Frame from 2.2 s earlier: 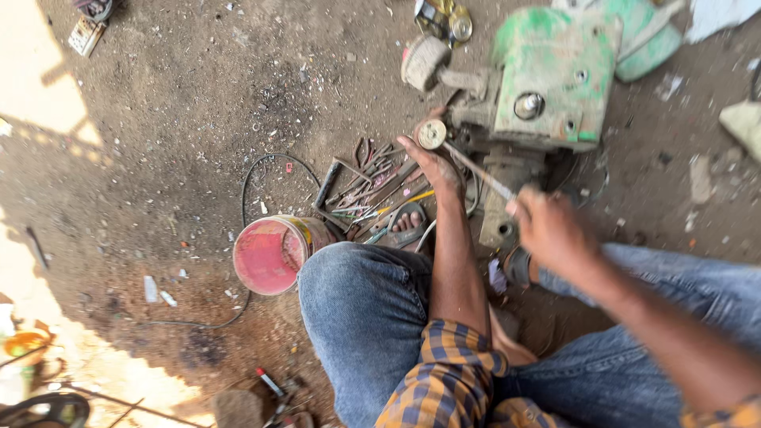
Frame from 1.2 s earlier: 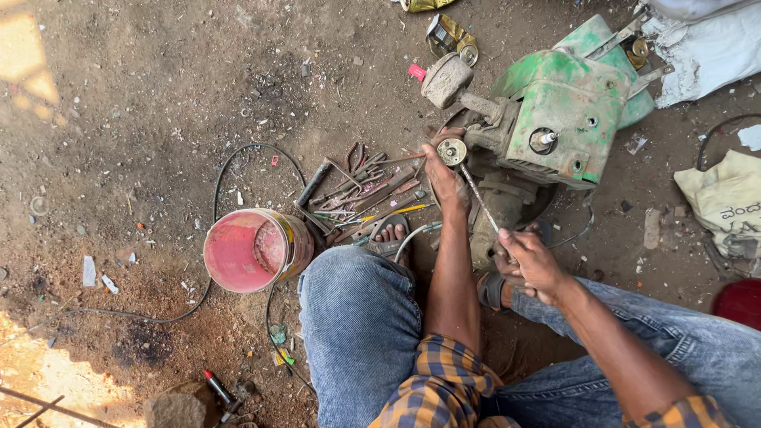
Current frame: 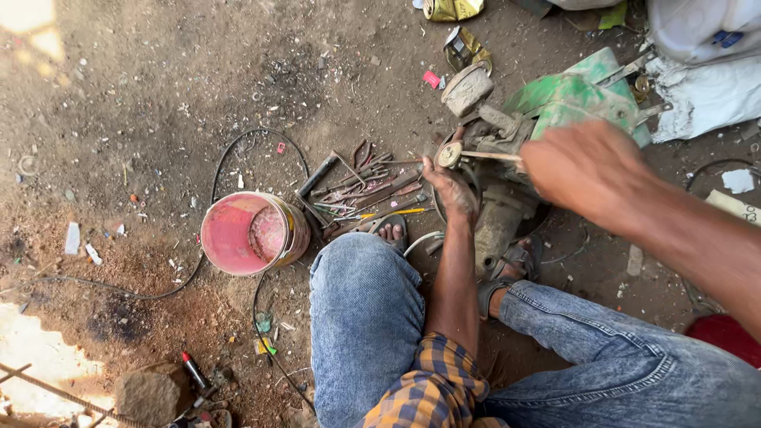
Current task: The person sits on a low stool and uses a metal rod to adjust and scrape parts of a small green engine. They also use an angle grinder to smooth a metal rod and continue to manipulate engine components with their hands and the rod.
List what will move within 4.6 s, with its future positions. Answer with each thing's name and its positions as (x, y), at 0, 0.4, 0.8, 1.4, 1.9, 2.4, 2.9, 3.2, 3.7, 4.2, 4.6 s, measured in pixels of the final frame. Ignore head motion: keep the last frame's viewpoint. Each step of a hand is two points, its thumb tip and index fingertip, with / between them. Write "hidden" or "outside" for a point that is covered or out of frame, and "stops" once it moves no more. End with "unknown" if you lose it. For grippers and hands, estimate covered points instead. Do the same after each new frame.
long metal rod (screwdriver): (505, 157) (464, 128) (502, 126) (532, 193) (526, 162) (534, 197) (556, 234) (567, 237) (566, 231) (590, 251) (644, 295)
left hand: (421, 160)/(459, 135) (442, 155)/(458, 133) (478, 158)/(460, 137) (491, 163)/(468, 137) (486, 164)/(462, 134) (484, 169)/(473, 139) (480, 161)/(466, 143) (486, 160)/(472, 139) (485, 152)/(468, 130) (573, 159)/(591, 149) (614, 197)/(590, 168)
right hand: (574, 164)/(576, 180) (496, 106)/(501, 100) (542, 114)/(578, 116) (543, 204)/(557, 204) (558, 168)/(596, 182) (550, 210)/(563, 215) (583, 259)/(587, 263) (594, 270)/(602, 281) (584, 263)/(580, 259) (618, 301)/(593, 304) (666, 332)/(633, 333)

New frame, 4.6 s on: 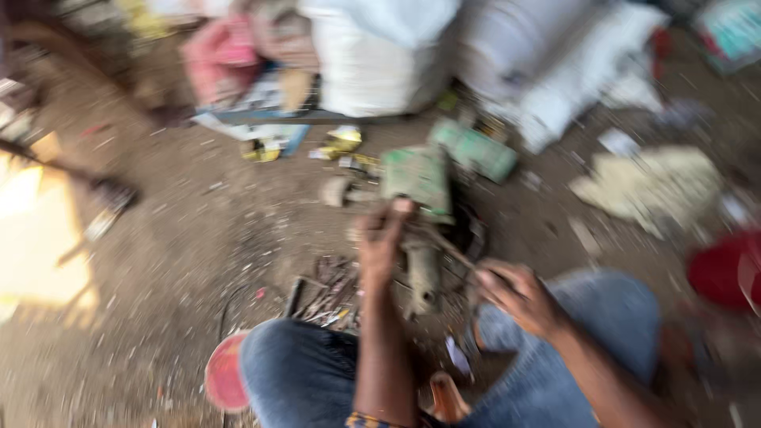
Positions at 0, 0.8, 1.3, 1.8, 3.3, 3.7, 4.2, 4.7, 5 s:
long metal rod (screwdriver): (459, 257) (595, 338) (652, 372) hidden hidden hidden outside outside outside
angle grinder with red disc: hidden (635, 311) (641, 372) (656, 369) (736, 365) (710, 368) (681, 379) stops
left hand: (402, 208)/(393, 199) (367, 219)/(371, 227) (497, 265)/(492, 267) (587, 307)/(589, 287) outside/(739, 361) (743, 405)/(725, 379) (716, 408)/(650, 341) stops
right hand: (481, 274)/(473, 287) (691, 357)/(712, 365) (609, 363)/(656, 389) (648, 365)/(666, 380) outside outside outside outside outside

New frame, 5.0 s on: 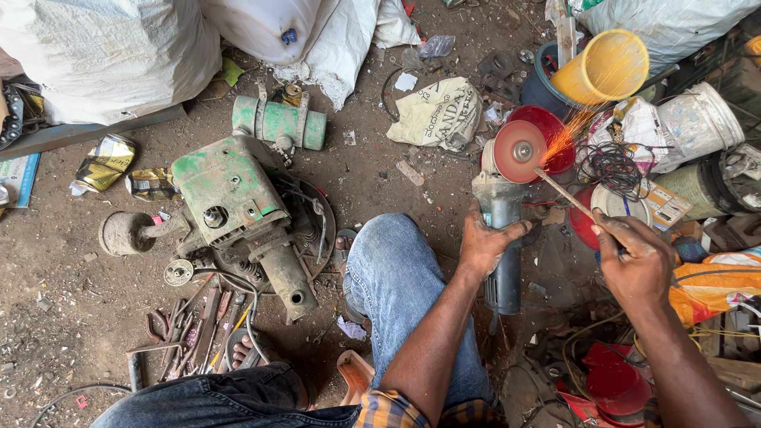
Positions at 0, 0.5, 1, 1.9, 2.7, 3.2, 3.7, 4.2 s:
long metal rod (screwdriver): (578, 204) (582, 207) (579, 209) (581, 208) (582, 206) (582, 204) (576, 189) (587, 282)
angle grinder with red disc: (503, 215) (501, 218) (502, 217) (502, 218) (502, 218) (502, 217) (501, 202) (525, 176)
left hand: (528, 225)/(478, 201) (527, 228)/(476, 202) (528, 228)/(482, 200) (527, 230)/(478, 201) (526, 232)/(497, 201) (527, 231)/(499, 200) (525, 217)/(503, 184) (544, 180)/(534, 174)
right hand: (599, 228)/(600, 216) (609, 235)/(604, 217) (607, 233)/(604, 216) (610, 234)/(606, 217) (608, 230)/(611, 227) (607, 229)/(609, 226) (614, 221)/(616, 222) (545, 277)/(553, 253)

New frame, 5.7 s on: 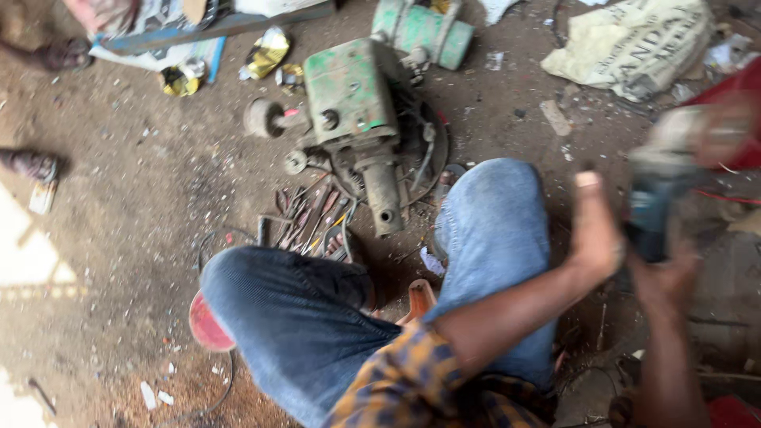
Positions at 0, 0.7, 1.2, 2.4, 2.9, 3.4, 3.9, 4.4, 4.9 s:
long metal rod (screwdriver): hidden (590, 230) (610, 254) hidden hidden (577, 59) (344, 126) (315, 133) (327, 132)
angle grinder with red disc: (660, 184) (599, 210) (622, 238) (600, 235) hidden hidden hidden hidden hidden
left hand: (595, 176)/(613, 163) (249, 255)/(235, 229) (218, 220)/(235, 200) (272, 181)/(280, 179) (294, 198)/(307, 190) (295, 193)/(303, 168) (311, 184)/(317, 170) (299, 176)/(309, 161) (301, 175)/(307, 161)
right hand: (626, 242)/(662, 219) (567, 236)/(594, 244) (584, 256)/(613, 267) (576, 243)/(607, 246) (621, 194)/(651, 189) (589, 114)/(606, 96) (366, 137)/(360, 120) (323, 124)/(318, 118) (333, 118)/(332, 114)

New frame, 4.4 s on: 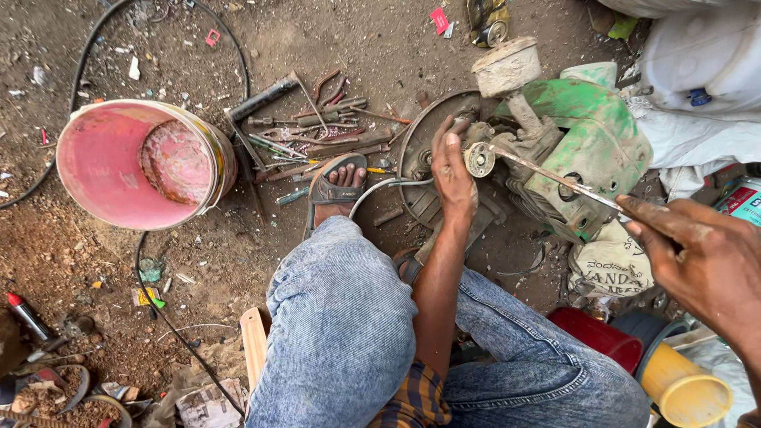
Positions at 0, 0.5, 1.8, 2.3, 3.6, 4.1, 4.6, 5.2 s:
long metal rod (screwdriver): (585, 193) (569, 183) (554, 161) (551, 165) (551, 146) (564, 162) (532, 151) (537, 161)
left hand: (449, 137)/(465, 124) (452, 138)/(465, 123) (454, 144)/(468, 124) (448, 147)/(465, 129) (445, 148)/(459, 135) (449, 148)/(471, 146) (450, 150)/(472, 148) (455, 147)/(475, 141)
right hand: (628, 224)/(624, 202) (622, 212)/(612, 194) (608, 187)/(607, 188) (607, 180)/(605, 183) (587, 166)/(590, 166) (608, 183)/(618, 172) (611, 170)/(602, 148) (600, 194)/(597, 156)

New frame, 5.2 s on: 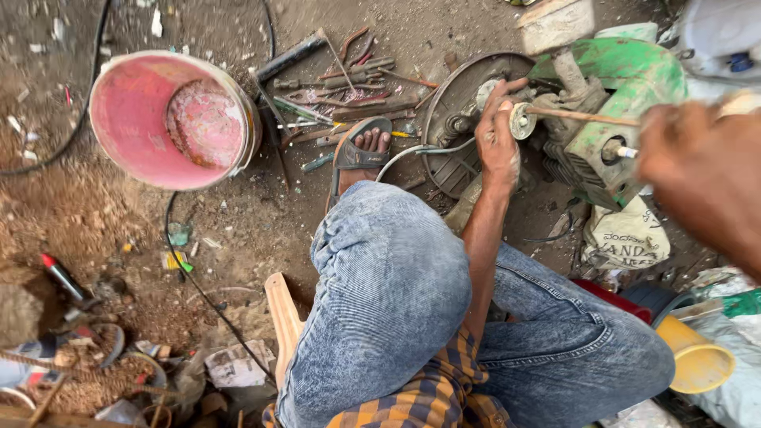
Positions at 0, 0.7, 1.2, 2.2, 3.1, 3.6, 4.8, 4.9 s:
long metal rod (screwdriver): (601, 119) (621, 134) (622, 133) (631, 133) (622, 130) (619, 128) (610, 133) (602, 134)
left hand: (504, 105)/(524, 100) (503, 107)/(523, 113) (504, 109)/(523, 114) (507, 109)/(527, 111) (510, 109)/(530, 110) (511, 107)/(528, 108) (508, 116)/(513, 102) (519, 122)/(517, 107)
right hand: (668, 152)/(668, 113) (676, 150)/(650, 113) (679, 148)/(675, 150) (707, 168)/(711, 137) (685, 157)/(697, 130) (669, 148)/(675, 138) (639, 157)/(645, 142) (630, 162)/(631, 149)

